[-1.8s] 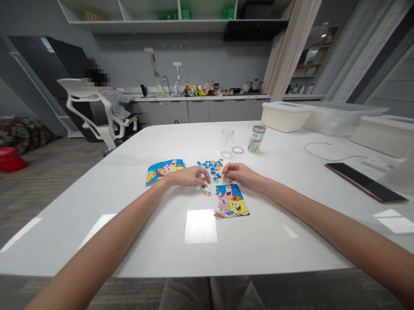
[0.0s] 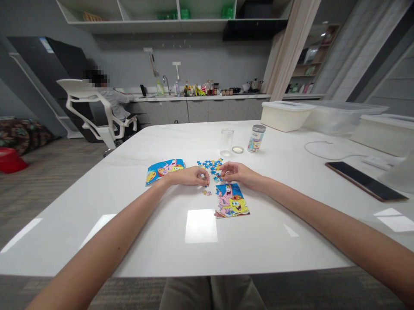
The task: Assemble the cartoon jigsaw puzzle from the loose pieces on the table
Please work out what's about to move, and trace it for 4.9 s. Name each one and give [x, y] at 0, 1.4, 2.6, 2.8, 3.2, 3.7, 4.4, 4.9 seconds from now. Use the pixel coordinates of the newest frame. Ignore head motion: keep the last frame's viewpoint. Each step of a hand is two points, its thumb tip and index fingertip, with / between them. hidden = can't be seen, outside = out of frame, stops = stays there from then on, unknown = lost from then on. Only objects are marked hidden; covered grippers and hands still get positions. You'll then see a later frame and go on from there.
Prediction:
left hand: [206, 186]/[207, 186] [208, 186]/[207, 187] [207, 196]/[208, 191] stops

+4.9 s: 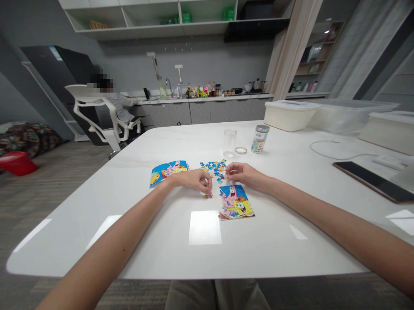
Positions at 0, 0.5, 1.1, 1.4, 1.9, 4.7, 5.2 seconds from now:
red and blue puzzle piece: hidden hidden hidden hidden [205, 188] [216, 187] [217, 187]
blue, yellow and brown puzzle piece: hidden hidden [223, 177] [223, 177] [234, 178] stops
left hand: [211, 196]/[209, 194] [212, 196]/[209, 194] [212, 195]/[209, 194] [212, 195]/[209, 193] [198, 189]/[196, 187] [214, 187]/[213, 188] [214, 187]/[213, 188]
right hand: [227, 180]/[227, 173] [225, 174]/[225, 171] [225, 177]/[225, 173] [225, 178]/[221, 175] [233, 172]/[231, 174] unknown

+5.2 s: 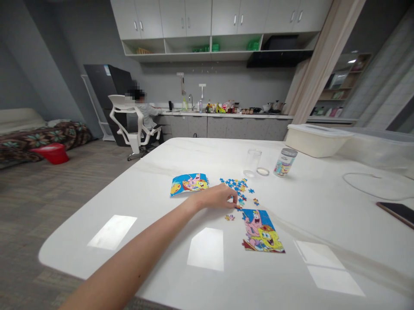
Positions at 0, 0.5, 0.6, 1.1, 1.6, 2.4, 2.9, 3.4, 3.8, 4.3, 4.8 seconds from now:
left hand: [236, 207]/[235, 207] [236, 206]/[234, 206] [237, 206]/[235, 205] [219, 194]/[219, 190] [229, 200]/[231, 195] [228, 201]/[234, 197] [229, 201]/[231, 197] [233, 197]/[230, 201] [232, 198]/[232, 200] [234, 200]/[233, 200] [235, 201]/[232, 199]

